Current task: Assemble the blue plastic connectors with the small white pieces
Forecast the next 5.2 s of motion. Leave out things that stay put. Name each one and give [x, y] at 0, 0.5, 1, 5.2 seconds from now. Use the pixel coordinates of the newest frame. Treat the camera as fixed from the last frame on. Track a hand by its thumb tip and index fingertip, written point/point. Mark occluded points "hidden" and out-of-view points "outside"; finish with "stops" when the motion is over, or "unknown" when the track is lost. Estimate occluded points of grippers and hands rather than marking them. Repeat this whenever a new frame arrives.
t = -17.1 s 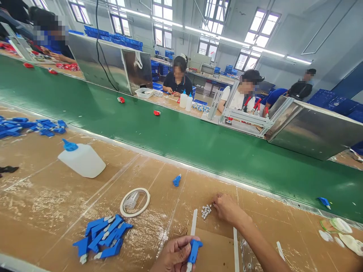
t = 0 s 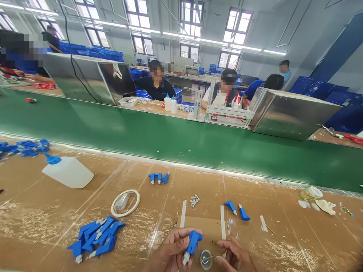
blue plastic connector with white tip: [192, 244] [185, 242] [182, 240] [195, 260]
left hand: [190, 237]/[198, 237] [182, 238]/[189, 234] [179, 237]/[186, 231] [191, 257]/[202, 247]

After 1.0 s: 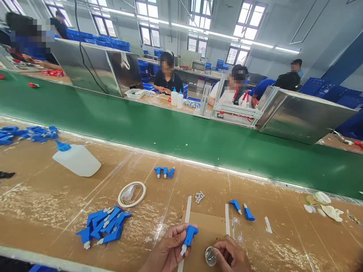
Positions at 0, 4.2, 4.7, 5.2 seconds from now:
blue plastic connector with white tip: [189, 236] [202, 257] [184, 236] [187, 234]
left hand: [187, 233]/[193, 227] [198, 253]/[208, 245] [179, 235]/[190, 226] unknown

